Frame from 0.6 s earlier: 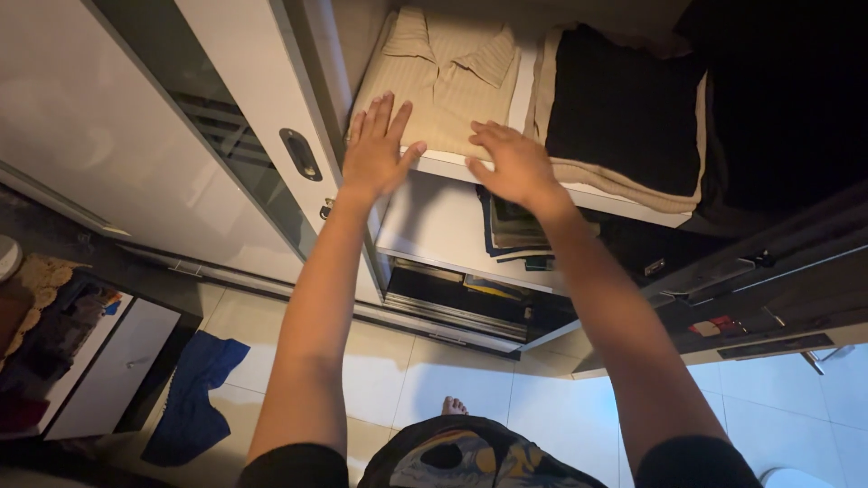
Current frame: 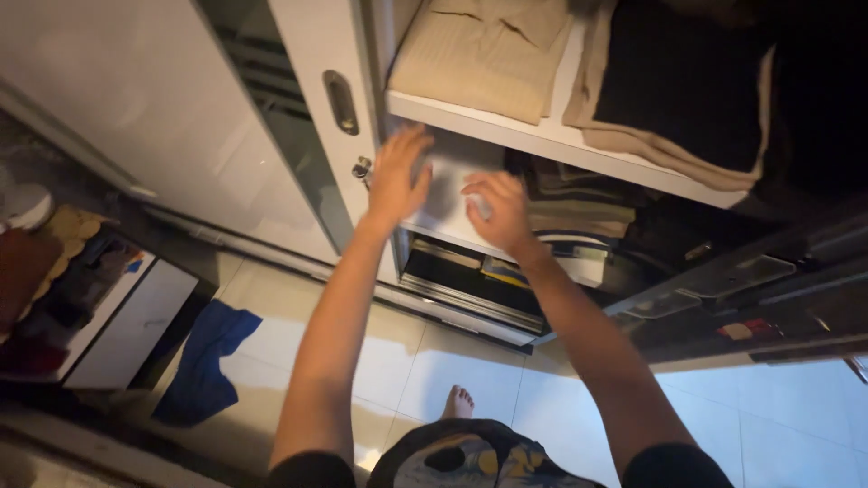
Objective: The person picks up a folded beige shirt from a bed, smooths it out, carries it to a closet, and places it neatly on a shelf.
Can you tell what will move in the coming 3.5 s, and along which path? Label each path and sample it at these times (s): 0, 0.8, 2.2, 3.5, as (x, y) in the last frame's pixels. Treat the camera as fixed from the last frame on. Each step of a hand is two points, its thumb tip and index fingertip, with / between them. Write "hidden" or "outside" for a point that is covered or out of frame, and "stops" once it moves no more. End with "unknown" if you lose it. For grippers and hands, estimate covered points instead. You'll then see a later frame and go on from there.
white sliding closet door with glass strip: (278, 122) (308, 158) (536, 246) (781, 355)
left hand: (429, 168)/(432, 139) (363, 175)/(376, 185) (533, 228)/(545, 240) (693, 286)/(701, 303)
right hand: (466, 200)/(462, 195) (384, 186)/(388, 176) (546, 247)/(532, 238) (729, 333)/(702, 301)

